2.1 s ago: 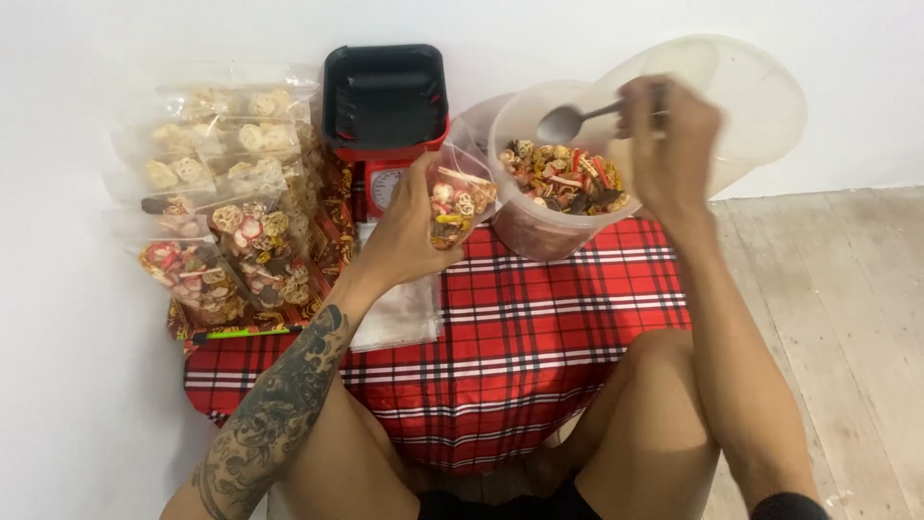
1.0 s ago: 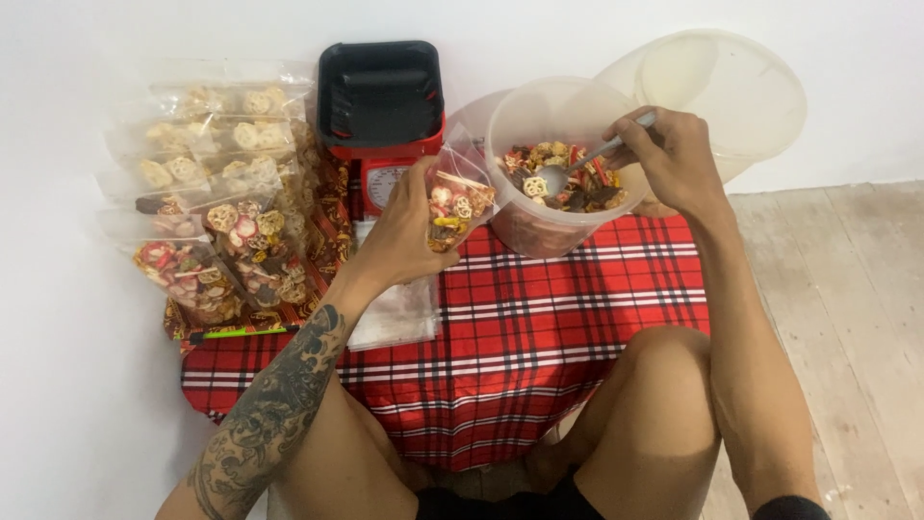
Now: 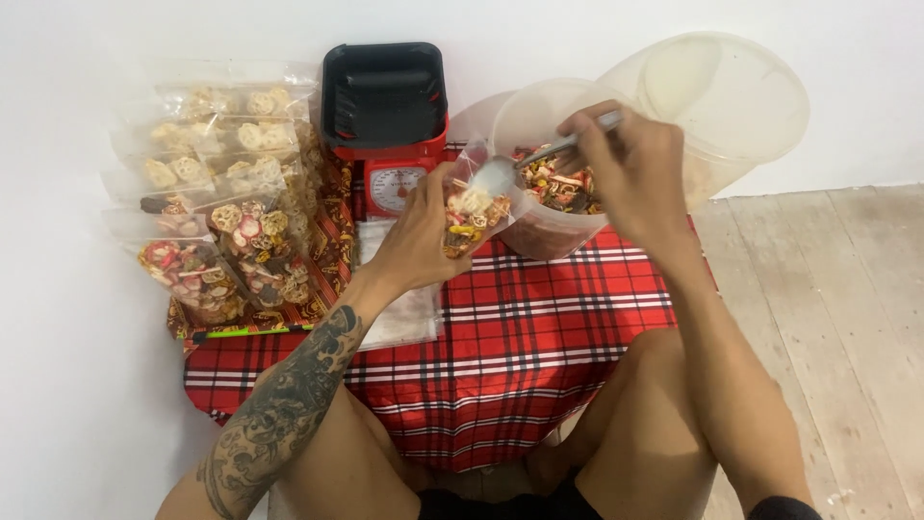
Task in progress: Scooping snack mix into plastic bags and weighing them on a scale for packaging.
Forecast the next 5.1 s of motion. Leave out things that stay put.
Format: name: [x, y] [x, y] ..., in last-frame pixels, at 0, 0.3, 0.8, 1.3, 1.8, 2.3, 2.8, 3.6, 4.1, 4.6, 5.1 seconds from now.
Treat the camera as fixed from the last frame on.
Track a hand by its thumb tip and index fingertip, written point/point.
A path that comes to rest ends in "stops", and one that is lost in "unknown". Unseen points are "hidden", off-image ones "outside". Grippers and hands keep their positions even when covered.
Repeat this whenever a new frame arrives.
clear zip pouch of snack mix: [475, 212] [471, 208] [464, 205] [467, 208] [477, 210] [476, 209] [478, 194] [469, 215] [468, 227] [470, 232] [473, 244]
metal spoon: [540, 152] [588, 119] [572, 157] [593, 144] [539, 147] [623, 143] [531, 173] stops
left hand: [469, 253]/[459, 159] [470, 251]/[455, 157] [464, 254]/[447, 154] [462, 256]/[451, 156] [484, 261]/[459, 171] [486, 259]/[460, 167] [500, 234]/[450, 142] [432, 190]/[434, 189] [425, 214]/[429, 213] [468, 253]/[458, 175] [482, 246]/[488, 210]
right hand: [575, 122]/[562, 136] [647, 81]/[624, 97] [613, 125]/[594, 137] [646, 112]/[629, 121] [565, 128]/[555, 138] [658, 111]/[652, 122] [520, 207]/[530, 176] [512, 189]/[505, 189] [509, 215]/[503, 215] [507, 220]/[503, 214] [510, 232]/[501, 218]

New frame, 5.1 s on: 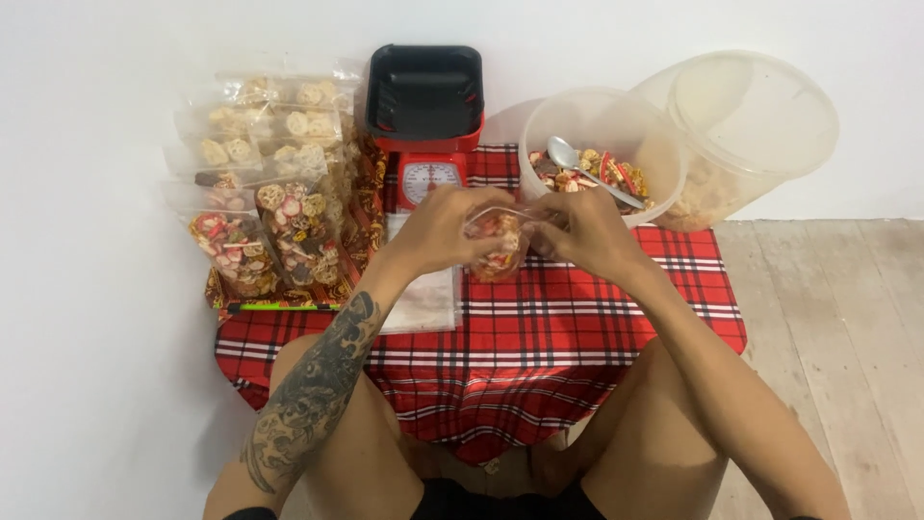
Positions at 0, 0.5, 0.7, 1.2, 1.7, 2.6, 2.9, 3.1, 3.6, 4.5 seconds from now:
clear zip pouch of snack mix: [497, 243] [498, 239] [490, 232] [490, 226] [493, 220] [496, 229] [495, 238] [493, 241] [501, 204] [452, 62]
left hand: [506, 245]/[514, 211] [468, 221]/[468, 223] [476, 214]/[474, 217] [476, 205]/[470, 210] [464, 200]/[464, 198] [458, 211]/[464, 220] [462, 222]/[463, 221] [458, 248]/[459, 238] [459, 216]/[463, 212] [414, 59]/[416, 59]
right hand: [534, 234]/[526, 220] [529, 213]/[521, 212] [522, 210]/[518, 207] [531, 203]/[522, 202] [542, 198]/[537, 197] [554, 217]/[543, 216] [539, 236]/[537, 226] [511, 250]/[523, 243] [552, 205]/[539, 197] [494, 51]/[487, 53]

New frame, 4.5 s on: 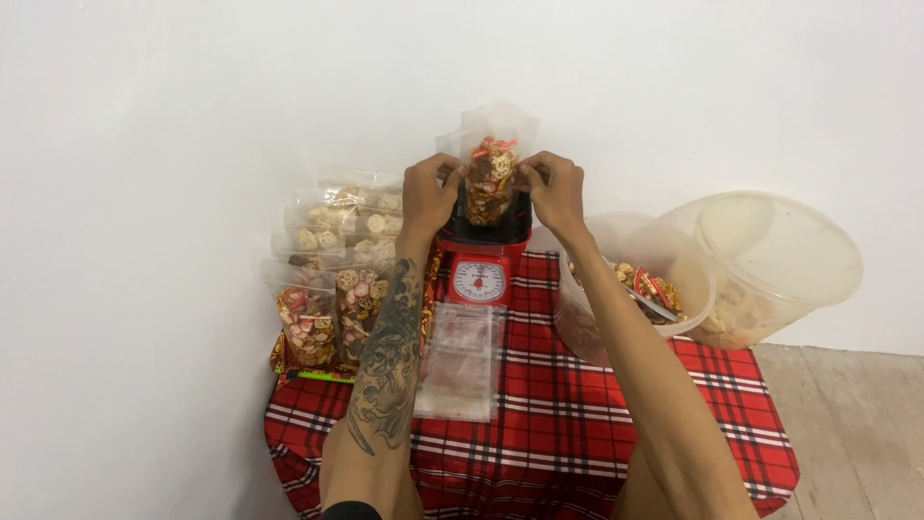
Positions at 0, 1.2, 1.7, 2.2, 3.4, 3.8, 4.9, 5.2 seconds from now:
clear zip pouch of snack mix: [491, 173] [499, 167] [526, 278] [525, 315] [528, 335] [526, 334] [531, 328] [533, 339]
left hand: [462, 171]/[464, 171] [467, 156]/[472, 155] [496, 285]/[498, 282] [517, 330]/[518, 275] [529, 316]/[534, 308] [531, 313]/[535, 304] [533, 292]/[532, 292] [540, 313]/[541, 302]
right hand: [523, 167]/[517, 168] [534, 166]/[526, 167] [558, 285]/[560, 283] [552, 321]/[552, 301] [547, 316]/[547, 312] [560, 318]/[559, 313] [547, 318]/[547, 310] [548, 314]/[547, 311]

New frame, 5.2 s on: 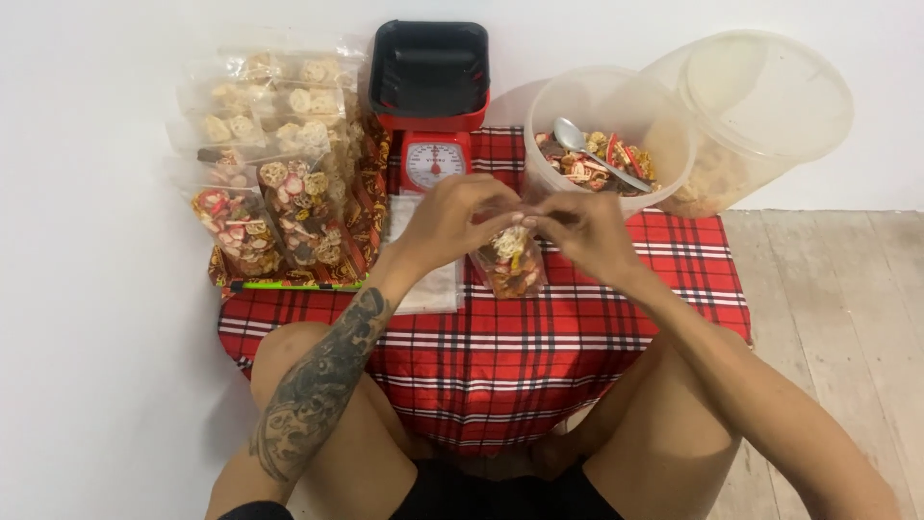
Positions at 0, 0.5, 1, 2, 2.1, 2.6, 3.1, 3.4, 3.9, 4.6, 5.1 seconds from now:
clear zip pouch of snack mix: [510, 256] [510, 256] [511, 258] [512, 258] [510, 258] [512, 259] [514, 259] [511, 260] [513, 259] [496, 218] [495, 221]
left hand: [519, 224]/[520, 210] [502, 233]/[500, 224] [506, 229]/[506, 224] [510, 226]/[505, 218] [499, 232]/[496, 220] [510, 230]/[506, 224] [514, 226]/[509, 224] [494, 231]/[492, 224] [505, 224]/[502, 222] [504, 178]/[503, 179] [502, 175]/[500, 176]
right hand: [528, 223]/[527, 220] [527, 217]/[529, 221] [537, 228]/[535, 221] [539, 227]/[541, 221] [539, 229]/[539, 222] [536, 231]/[531, 222] [537, 232]/[533, 224] [536, 234]/[532, 223] [527, 228]/[527, 224] [518, 187]/[517, 181] [514, 180]/[515, 177]

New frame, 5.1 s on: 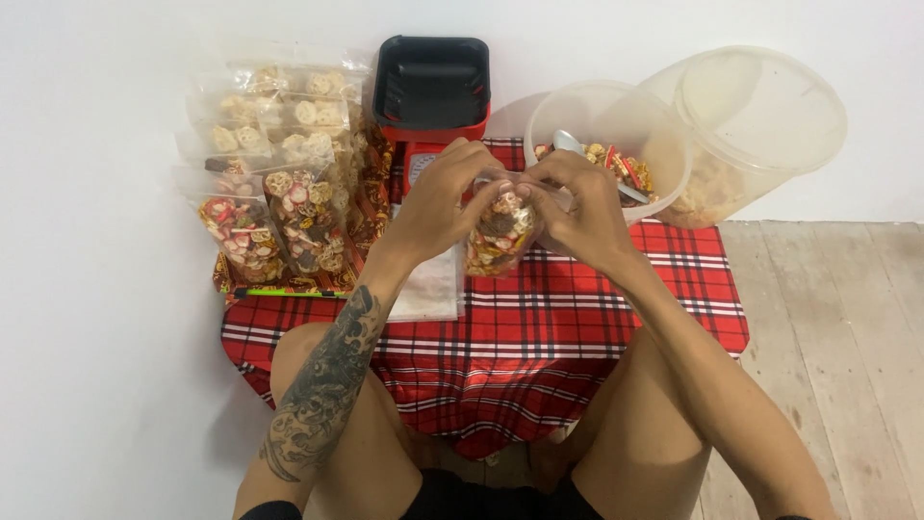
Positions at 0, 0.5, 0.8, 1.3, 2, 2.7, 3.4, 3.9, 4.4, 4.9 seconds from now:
clear zip pouch of snack mix: [500, 228] [498, 219] [507, 230] [499, 208] [498, 199] [508, 196] [518, 201] [494, 173] [499, 188] [498, 186]
left hand: [506, 184]/[505, 185] [508, 165]/[503, 171] [511, 180]/[504, 179] [543, 221]/[519, 179] [530, 202]/[500, 165] [534, 186]/[499, 149] [528, 181]/[511, 138] [535, 156]/[495, 133] [481, 137]/[482, 128] [519, 188]/[489, 111]
right hand: [518, 189]/[518, 187] [516, 186]/[519, 180] [517, 187]/[517, 183] [529, 173]/[538, 156] [541, 155]/[538, 168] [538, 157]/[537, 163] [570, 144]/[562, 164] [478, 228]/[509, 146] [503, 215]/[513, 181] [506, 224]/[513, 191]

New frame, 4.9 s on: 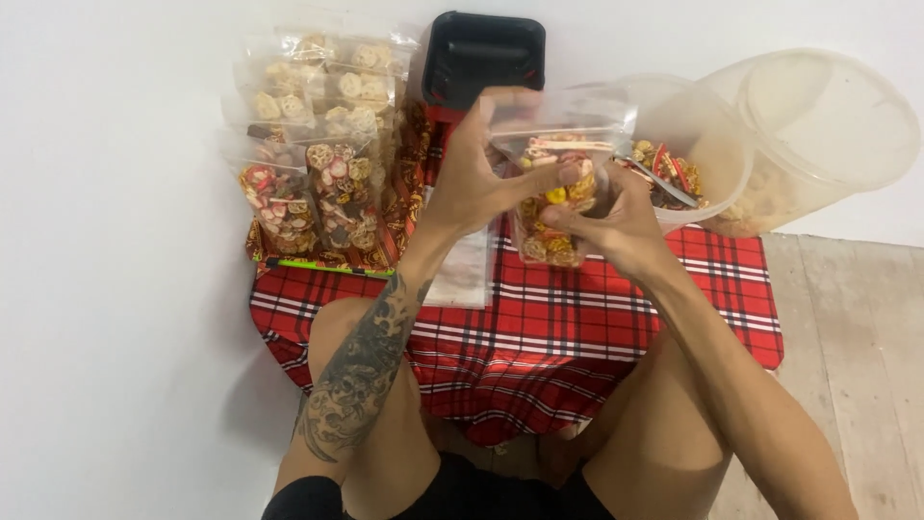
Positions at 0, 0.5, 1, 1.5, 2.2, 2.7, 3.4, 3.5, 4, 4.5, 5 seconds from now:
clear zip pouch of snack mix: [560, 176] [558, 159] [472, 129] [405, 113] [404, 88] [394, 94] [388, 99] stops
left hand: [567, 181]/[542, 97] [576, 181]/[537, 96] [525, 151]/[468, 125] [403, 135]/[380, 112] [390, 141]/[372, 119] [389, 140]/[375, 120] [433, 134]/[408, 144] [434, 162]/[418, 155] [462, 191]/[447, 134] [474, 192]/[459, 147] [453, 222]/[453, 200]
right hand: [546, 218]/[554, 184] [553, 219]/[566, 153] [465, 225]/[504, 150] [389, 177]/[411, 119] [401, 143]/[430, 97] [391, 150]/[428, 104] [476, 208]/[505, 209] [471, 213]/[502, 229] [485, 186]/[512, 137] [482, 194]/[518, 142] [475, 226]/[495, 226]

